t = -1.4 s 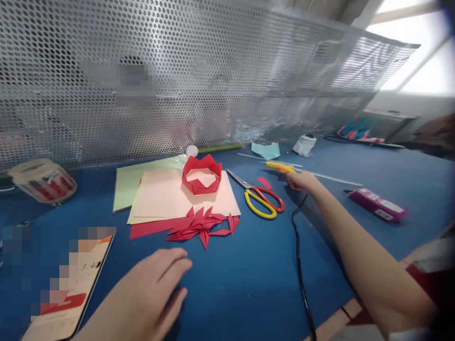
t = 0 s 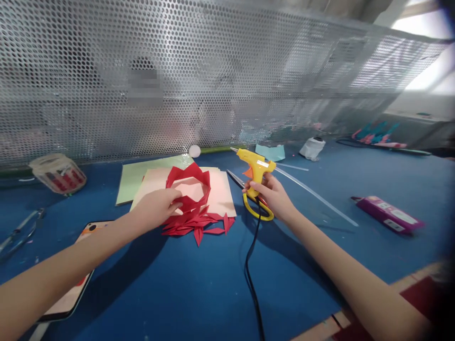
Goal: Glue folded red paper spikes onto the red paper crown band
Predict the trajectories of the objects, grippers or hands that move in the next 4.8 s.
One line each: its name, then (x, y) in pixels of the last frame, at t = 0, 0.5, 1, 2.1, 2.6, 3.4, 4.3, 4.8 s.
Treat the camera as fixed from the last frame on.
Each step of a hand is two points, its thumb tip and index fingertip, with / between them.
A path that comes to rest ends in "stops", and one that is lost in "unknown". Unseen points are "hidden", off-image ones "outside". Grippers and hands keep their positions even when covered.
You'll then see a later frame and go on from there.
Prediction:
yellow hot glue gun: (257, 166) (250, 170) (247, 173) (237, 167) (216, 204) (216, 206) stops
red paper crown band: (189, 189) (169, 190) (176, 203) (175, 198) stops
left hand: (183, 209)/(180, 203) (170, 213)/(166, 206) (161, 224)/(166, 222) (168, 193)/(168, 195) (171, 196)/(171, 201) (171, 199)/(174, 191) (170, 197)/(172, 191) (172, 201)/(177, 191)
right hand: (249, 183)/(252, 176) (243, 190)/(248, 183) (241, 192)/(245, 186) (228, 188)/(233, 182) (210, 215)/(224, 224) (215, 219)/(219, 226) (216, 220)/(222, 228) (208, 220)/(220, 228)

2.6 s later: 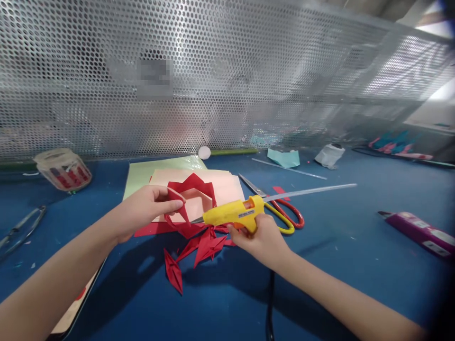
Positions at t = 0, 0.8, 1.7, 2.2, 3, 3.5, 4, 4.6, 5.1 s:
yellow hot glue gun: (237, 213) (235, 215) (235, 219) (236, 218) (232, 219) (234, 218) (240, 218) (270, 179) (284, 190)
folded red paper spike: (180, 207) (180, 208) (178, 207) (181, 211) (182, 213) (183, 215) (184, 215) (166, 184) (167, 180)
left hand: (187, 201)/(185, 207) (187, 205)/(189, 196) (186, 203)/(186, 196) (188, 208)/(192, 196) (190, 209)/(194, 195) (191, 212)/(196, 202) (190, 212)/(196, 202) (170, 177)/(168, 164) (170, 177)/(169, 157)
right hand: (230, 226)/(246, 237) (235, 230)/(239, 238) (235, 231)/(242, 241) (227, 231)/(241, 241) (228, 234)/(235, 238) (228, 233)/(239, 240) (229, 232)/(247, 244) (263, 184)/(270, 202) (288, 188)/(294, 194)

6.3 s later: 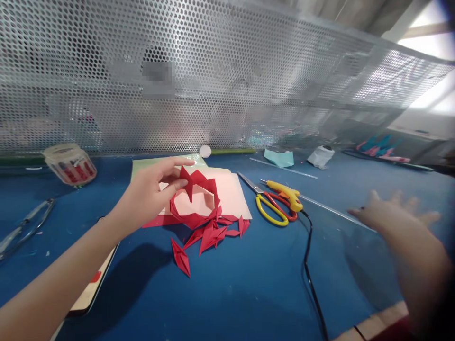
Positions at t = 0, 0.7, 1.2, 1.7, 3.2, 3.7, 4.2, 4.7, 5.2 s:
folded red paper spike: (187, 184) (195, 188) (196, 190) (194, 191) (194, 198) (197, 201) stops
left hand: (187, 181)/(194, 164) (196, 184)/(203, 169) (193, 186)/(202, 171) (193, 189)/(202, 172) (191, 195)/(198, 195) (196, 199)/(202, 200) (200, 202)/(205, 201) (200, 203)/(206, 201) (201, 203)/(206, 179)

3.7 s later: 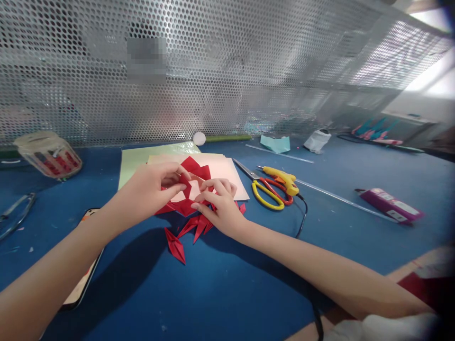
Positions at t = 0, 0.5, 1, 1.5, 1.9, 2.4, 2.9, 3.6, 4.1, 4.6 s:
left hand: (185, 186)/(191, 186) (189, 188)/(195, 187) (189, 190)/(195, 187) (191, 189)/(195, 164) (193, 202)/(189, 199) (193, 201)/(191, 199) (195, 201)/(195, 201) (193, 204)/(190, 202) (196, 205)/(191, 206) (196, 205)/(191, 206)

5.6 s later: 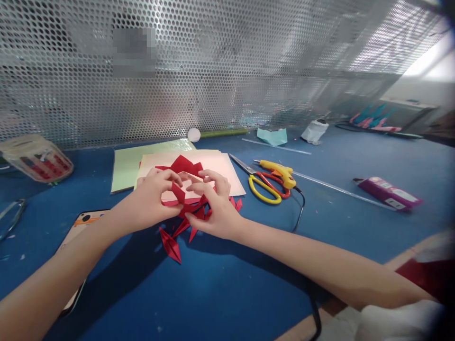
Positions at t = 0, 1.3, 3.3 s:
left hand: (186, 205)/(183, 203) (159, 165)/(155, 175) unknown
right hand: (190, 213)/(189, 193) (197, 208)/(194, 206) unknown

